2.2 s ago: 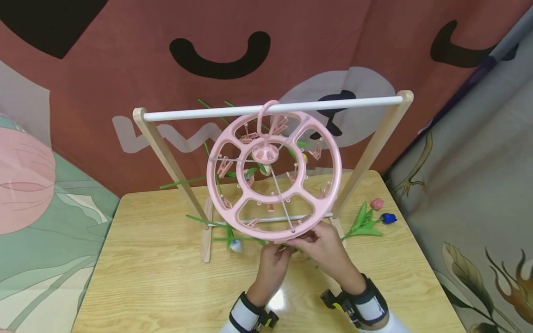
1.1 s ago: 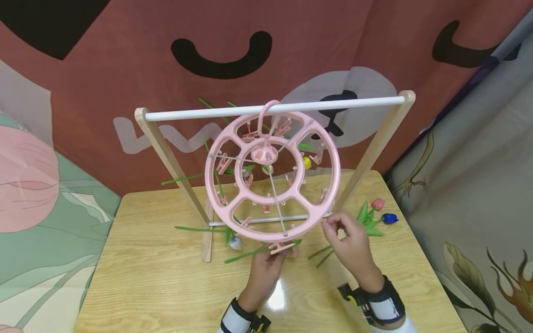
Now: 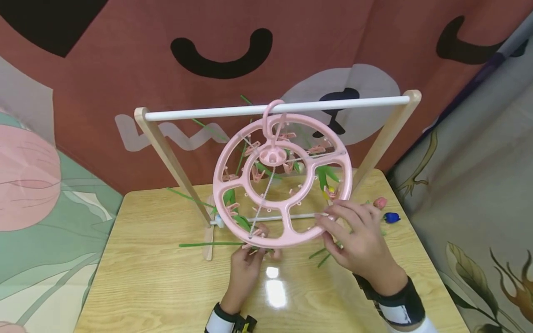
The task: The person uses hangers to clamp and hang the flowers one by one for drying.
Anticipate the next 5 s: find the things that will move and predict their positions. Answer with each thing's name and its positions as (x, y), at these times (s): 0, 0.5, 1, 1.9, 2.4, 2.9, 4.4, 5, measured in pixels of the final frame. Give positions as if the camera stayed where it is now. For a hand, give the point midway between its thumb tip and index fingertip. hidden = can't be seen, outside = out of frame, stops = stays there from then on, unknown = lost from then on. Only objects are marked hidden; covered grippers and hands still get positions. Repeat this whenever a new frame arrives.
pale pink tulip: (239, 244) (225, 233) (230, 229) (250, 242) (256, 250) (263, 244) stops
pink tulip: (372, 211) (372, 211) (372, 211) (372, 211) (357, 230) (358, 230) (342, 240) (319, 248)
left hand: (267, 240) (251, 238) (247, 231) (255, 231) (257, 239) (285, 269) (316, 253) (299, 248)
right hand: (322, 226) (302, 235) (322, 221) (363, 220) (364, 223) (366, 220) (337, 240) (329, 249)

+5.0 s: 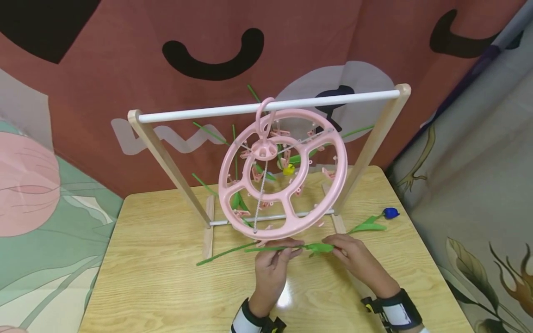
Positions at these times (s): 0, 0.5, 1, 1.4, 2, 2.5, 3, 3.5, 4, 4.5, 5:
pink tulip: (306, 247) (298, 249) (283, 248) (283, 242) (284, 239) (278, 241) (270, 239) (266, 238) (265, 240) stops
left hand: (296, 247) (307, 248) (307, 250) (306, 249) (306, 245) (301, 239) (302, 242) (296, 243) (297, 243) (297, 243) (291, 243)
right hand: (328, 247) (318, 253) (311, 243) (319, 218) (308, 227) (304, 234) (304, 234) (322, 225) (294, 237) (295, 239) (330, 222)

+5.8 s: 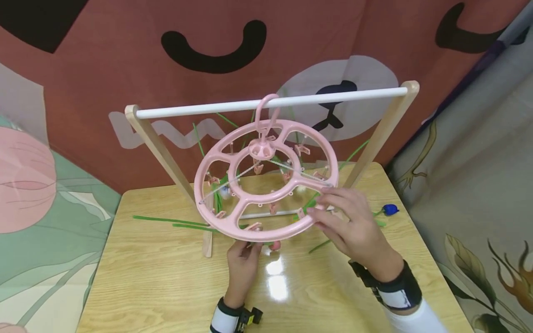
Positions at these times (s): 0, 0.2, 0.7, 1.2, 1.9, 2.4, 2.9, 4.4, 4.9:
pink round clip hanger: (266, 177) (266, 175) (263, 170) (272, 170) stops
pink tulip: (233, 234) (227, 232) (217, 224) (220, 219) (230, 241) (237, 243) (245, 237) stops
blue tulip: (375, 216) (375, 216) (375, 216) (375, 216) (356, 226) (357, 228) (349, 234) (301, 251) (291, 252)
left hand: (263, 236) (256, 236) (243, 229) (242, 222) (245, 224) (254, 235) (280, 261) (270, 251) (285, 250)
right hand: (315, 219) (307, 222) (305, 225) (342, 239) (345, 232) (354, 231) (343, 236) (322, 252) (316, 252)

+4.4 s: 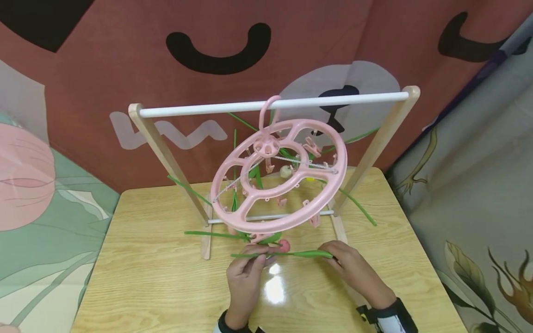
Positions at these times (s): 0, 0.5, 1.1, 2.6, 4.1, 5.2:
blue tulip: (301, 253) (290, 254) (274, 253) (269, 239) (255, 241) (234, 232)
left hand: (270, 253) (285, 253) (299, 248) (302, 241) (284, 243) (255, 233)
right hand: (322, 256) (316, 256) (320, 236) (304, 229) (331, 186) (320, 206)

